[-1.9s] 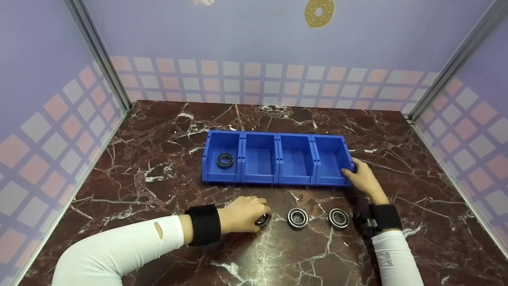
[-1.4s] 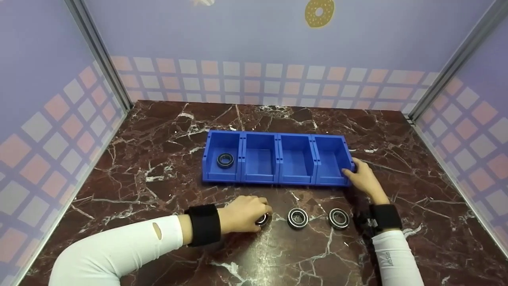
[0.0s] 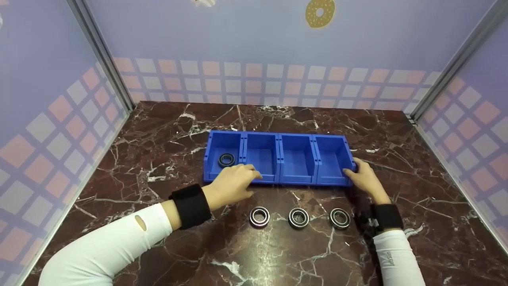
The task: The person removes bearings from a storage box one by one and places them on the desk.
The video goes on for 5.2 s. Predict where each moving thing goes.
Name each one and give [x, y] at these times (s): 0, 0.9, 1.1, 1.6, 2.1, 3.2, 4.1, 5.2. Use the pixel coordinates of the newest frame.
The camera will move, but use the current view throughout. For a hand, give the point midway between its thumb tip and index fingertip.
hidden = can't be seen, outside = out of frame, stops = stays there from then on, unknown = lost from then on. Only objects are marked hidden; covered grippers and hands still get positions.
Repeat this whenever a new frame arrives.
left hand: [254, 182] [236, 160] [234, 158] [228, 156] stops

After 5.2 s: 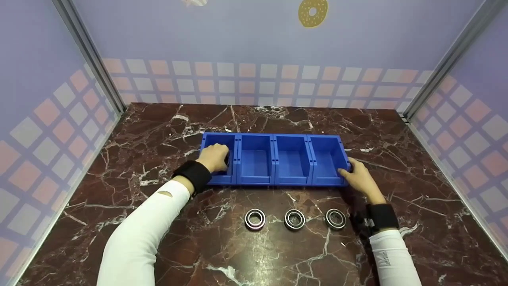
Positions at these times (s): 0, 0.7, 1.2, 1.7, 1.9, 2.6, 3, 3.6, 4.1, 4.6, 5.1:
black steel ball bearing: [226, 159] [226, 157] [226, 154] [226, 152] [226, 151] [224, 147] [224, 146] [223, 147] [222, 150] [218, 153] [217, 160]
left hand: [221, 160] [222, 159] [223, 155] [224, 152] [222, 152] [222, 147] [223, 146] [221, 148] [220, 150] [217, 153] [215, 160]

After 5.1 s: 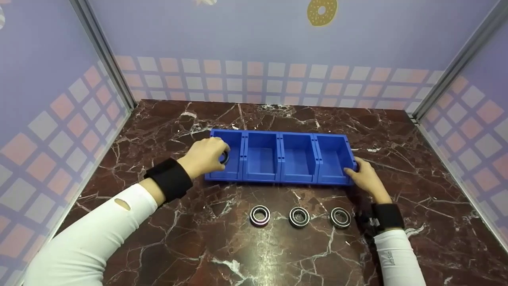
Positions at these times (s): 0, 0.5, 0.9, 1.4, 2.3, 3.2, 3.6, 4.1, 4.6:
black steel ball bearing: [224, 157] [222, 165] [223, 173] [223, 184] [223, 206] [224, 216] stops
left hand: [222, 157] [220, 165] [222, 173] [221, 184] [222, 205] [222, 214] stops

